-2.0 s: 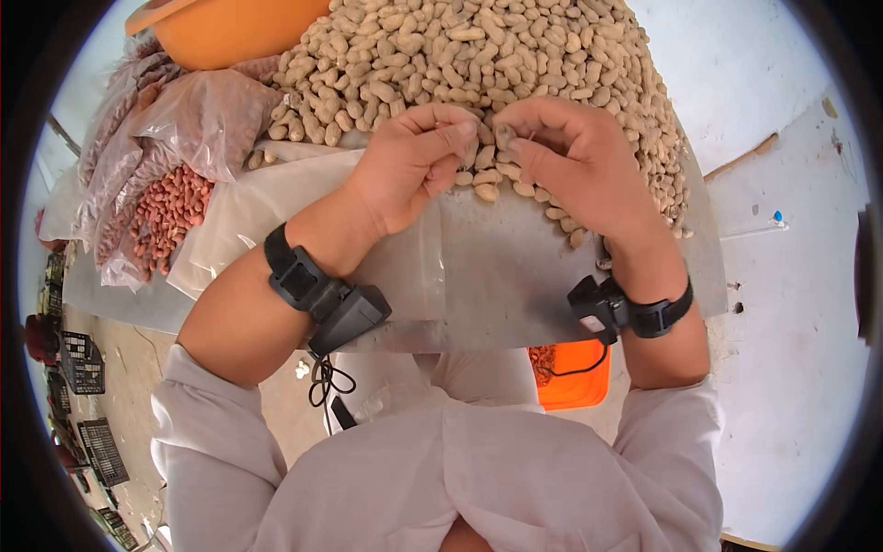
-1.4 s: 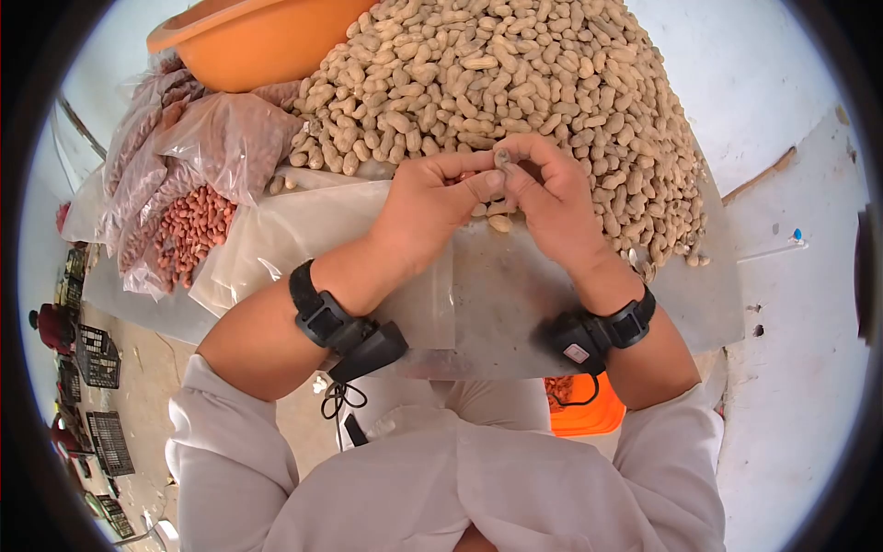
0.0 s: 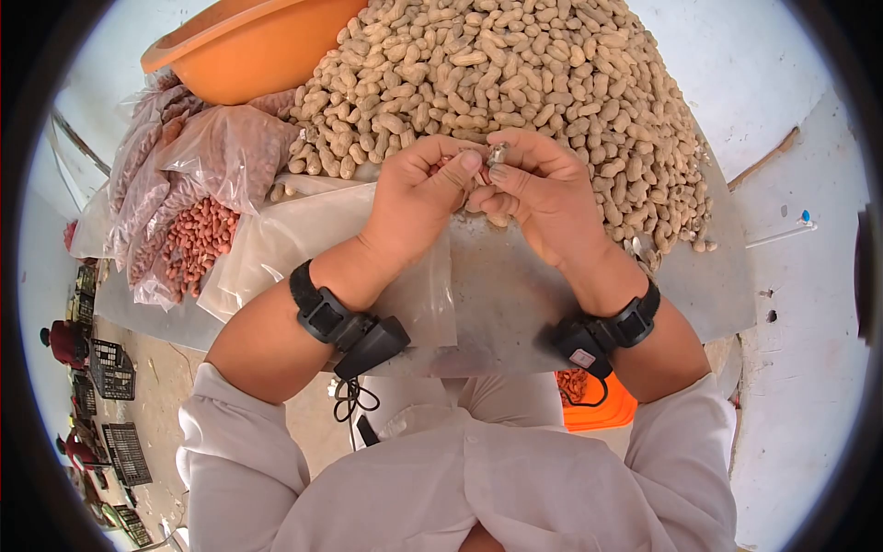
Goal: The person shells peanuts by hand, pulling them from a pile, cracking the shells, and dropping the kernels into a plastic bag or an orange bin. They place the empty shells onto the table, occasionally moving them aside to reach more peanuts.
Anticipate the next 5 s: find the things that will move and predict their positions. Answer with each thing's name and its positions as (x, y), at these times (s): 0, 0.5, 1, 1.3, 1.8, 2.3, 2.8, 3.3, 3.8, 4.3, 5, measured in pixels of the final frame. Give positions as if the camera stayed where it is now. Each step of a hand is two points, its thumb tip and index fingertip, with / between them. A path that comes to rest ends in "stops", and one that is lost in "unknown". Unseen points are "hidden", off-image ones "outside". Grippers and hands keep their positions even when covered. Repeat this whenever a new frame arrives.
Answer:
handful of red peanut kernels: (444, 164) (448, 183) (452, 205) (453, 205) (455, 207) (443, 196) hidden hidden hidden (431, 163) (436, 172)
dark-tipped peanut pod: (494, 156) (475, 159) (494, 151) (514, 168) (657, 247) hidden hidden hidden hidden hidden hidden
plump peanut pod: hidden hidden hidden hidden hidden hidden (591, 155) (486, 170) (483, 146) (477, 148) (476, 164)
left hand: (470, 152)/(483, 161) (450, 152)/(469, 167) (480, 170)/(488, 176) (486, 184)/(493, 187) (480, 171)/(497, 190) (403, 112)/(480, 179) (476, 170)/(494, 178) (485, 173)/(501, 189) (482, 171)/(494, 177) (468, 152)/(476, 145) (475, 168)/(476, 170)
right hand: (498, 172)/(488, 141) (496, 177)/(482, 144) (520, 167)/(506, 128) (521, 184)/(502, 165) (666, 257)/(653, 250) (612, 215)/(624, 207) (596, 160)/(599, 159) (483, 179)/(464, 169) (484, 173)/(473, 127) (488, 165)/(478, 145) (483, 178)/(485, 171)

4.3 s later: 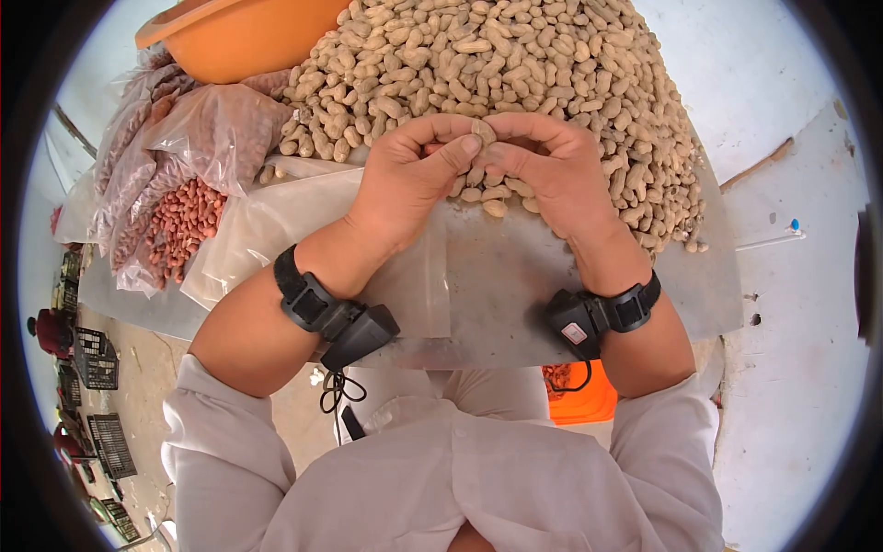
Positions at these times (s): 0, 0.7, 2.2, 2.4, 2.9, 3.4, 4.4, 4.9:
handful of red peanut kernels: (433, 148) (438, 158) (444, 160) (446, 163) (436, 154) (441, 162) (449, 177) (446, 175)
plump peanut pod: (481, 135) (480, 152) (482, 145) (486, 148) (481, 136) (493, 131) (488, 132) (641, 195)
left hand: (474, 139)/(481, 132) (479, 156)/(479, 158) (483, 145)/(484, 162) (491, 155)/(485, 168) (476, 138)/(475, 157) (460, 125)/(480, 137) (452, 127)/(477, 155) (454, 131)/(490, 145)
right hand: (493, 153)/(483, 132) (487, 166)/(488, 160) (484, 167)/(488, 153) (484, 167)/(490, 154) (483, 150)/(481, 140) (504, 133)/(497, 124) (502, 140)/(498, 114) (656, 196)/(645, 179)

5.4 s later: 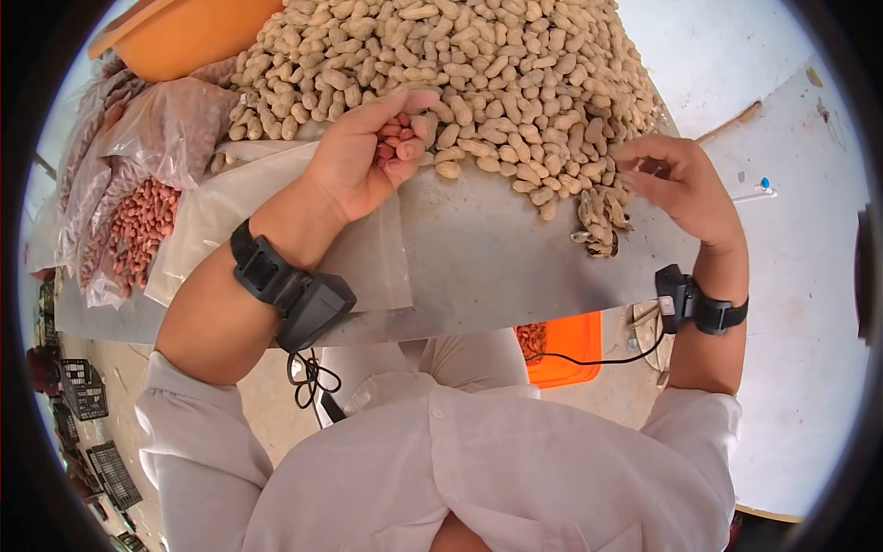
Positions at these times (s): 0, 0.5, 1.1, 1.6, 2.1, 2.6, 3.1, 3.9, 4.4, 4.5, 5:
handful of red peanut kernels: (393, 137) (380, 130) (389, 155) (386, 118) (387, 127) (391, 132) (396, 138) (386, 132) (387, 140) (387, 140) (372, 129)
pale peanut pod: (448, 170) (446, 166) (446, 120) (427, 106) (426, 119) (427, 109) (429, 99) (510, 99) hidden hidden hidden
left hand: (402, 93)/(435, 101) (385, 83)/(412, 85) (422, 105)/(431, 94) (431, 115)/(441, 101) (425, 120)/(435, 129) (420, 100)/(436, 114) (403, 95)/(420, 105) (399, 94)/(416, 107) (407, 93)/(419, 114) (408, 94)/(420, 114) (382, 87)/(395, 100)
right hand: (632, 180)/(625, 165) (462, 167)/(456, 162) (453, 124)/(452, 118) (446, 106)/(434, 90) (426, 127)/(419, 104) (429, 125)/(419, 95) (436, 117)/(426, 82) (523, 111)/(506, 84) (636, 199)/(627, 184) (634, 201)/(627, 186) (539, 154)/(540, 144)

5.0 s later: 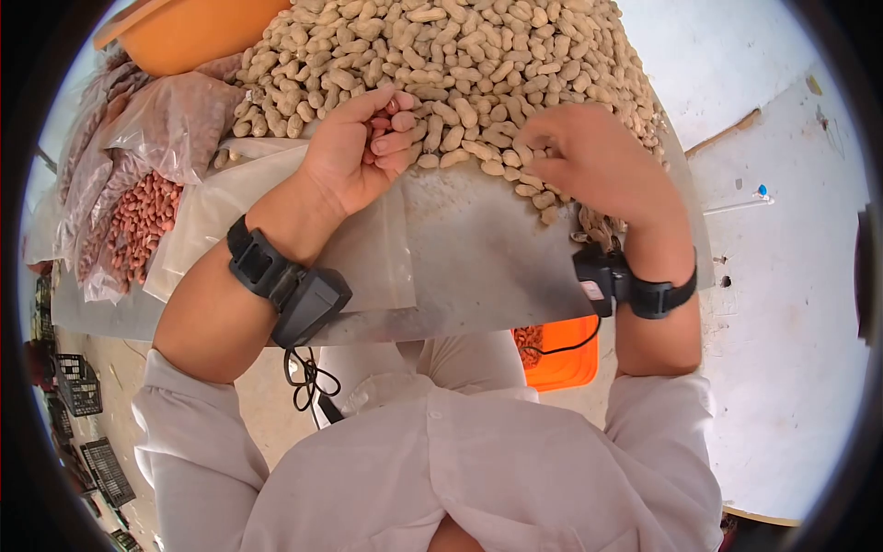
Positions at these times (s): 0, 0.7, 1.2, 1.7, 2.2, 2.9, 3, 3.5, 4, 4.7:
handful of red peanut kernels: (379, 130) (390, 130) (383, 113) (391, 113) (376, 108) (384, 129) (383, 126) (373, 129) (378, 139) (390, 146)
tan peanut pod: hidden hidden (428, 86) (426, 88) (418, 80) (410, 74) (407, 78) (393, 96) (390, 105) (390, 119)
left hand: (390, 88)/(404, 102) (406, 93)/(414, 100) (427, 102)/(436, 93) (428, 108)/(436, 110) (415, 94)/(428, 109) (394, 81)/(403, 100) (391, 82)/(399, 99) (378, 85)/(381, 103) (389, 89)/(396, 105) (388, 85)/(409, 114)
right hand: (544, 158)/(545, 148) (471, 101)/(464, 95) (438, 83)/(428, 71) (426, 88)/(421, 93) (428, 78)/(414, 84) (424, 77)/(410, 74) (415, 90)/(405, 77) (406, 120)/(401, 103) (415, 116)/(406, 100) (408, 126)/(404, 112)

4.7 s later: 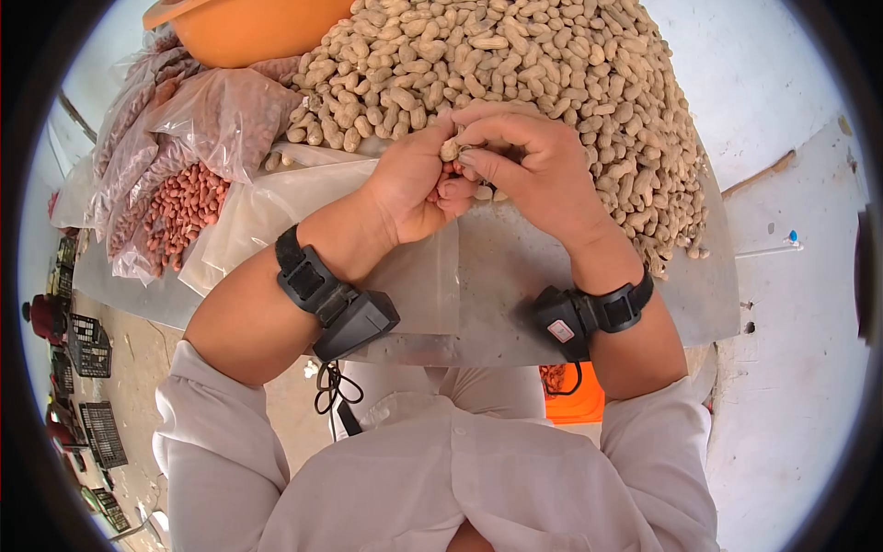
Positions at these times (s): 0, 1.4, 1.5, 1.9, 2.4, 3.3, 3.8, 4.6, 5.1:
handful of red peanut kernels: (448, 175) (444, 161) (449, 161) (452, 166) (452, 168) (438, 154) (444, 151) (454, 146) (436, 130)
tan peanut pod: (453, 149) (603, 152) hidden hidden hidden hidden hidden hidden hidden
slender peanut pod: hidden hidden hidden hidden hidden hidden (498, 121) (492, 146) (487, 129)
left hand: (451, 113)/(471, 146) (462, 115)/(471, 142) (467, 119)/(475, 145) (474, 123)/(488, 147) (477, 124)/(491, 146) (460, 112)/(468, 130) (481, 127)/(486, 127) (488, 153)/(491, 151) (482, 130)/(486, 132)
right hand: (472, 160)/(468, 145) (629, 116)/(598, 106) (664, 254)/(639, 235) (641, 411)/(638, 403) (649, 383)/(650, 373) (537, 182)/(532, 176) (504, 138)/(514, 122) (505, 159)/(509, 152) (505, 140)/(498, 129)

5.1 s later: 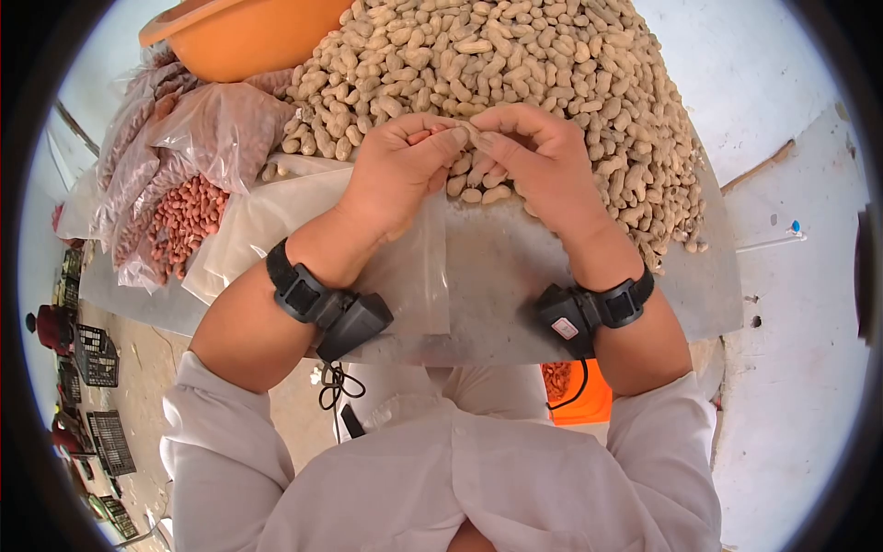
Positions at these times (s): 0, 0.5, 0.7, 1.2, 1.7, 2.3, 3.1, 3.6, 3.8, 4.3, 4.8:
handful of red peanut kernels: (418, 137) (431, 142) (432, 144) (433, 149) (425, 143) (434, 166) (437, 173) (444, 175) (444, 177) (441, 175) (427, 178)
slender peanut pod: (468, 132) (464, 139) (464, 141) (477, 151) (470, 141) (464, 132) (469, 134) (474, 138) (476, 140) (474, 143) hidden
left hand: (462, 134)/(467, 136) (466, 143)/(472, 134) (471, 149)/(475, 138) (471, 150)/(475, 153) (460, 137)/(467, 140) (447, 129)/(458, 141) (448, 131)/(448, 154) (458, 137)/(454, 156) (457, 133)/(454, 155) (443, 124)/(455, 149) (444, 124)/(456, 148)
right hand: (486, 142)/(479, 132) (471, 146)/(462, 129) (464, 151)/(458, 135) (476, 170)/(459, 143) (471, 155)/(461, 127) (480, 157)/(463, 120) (482, 155)/(470, 115) (479, 160)/(468, 126) (471, 159)/(466, 125) (474, 156)/(462, 129) (500, 127)/(494, 96)

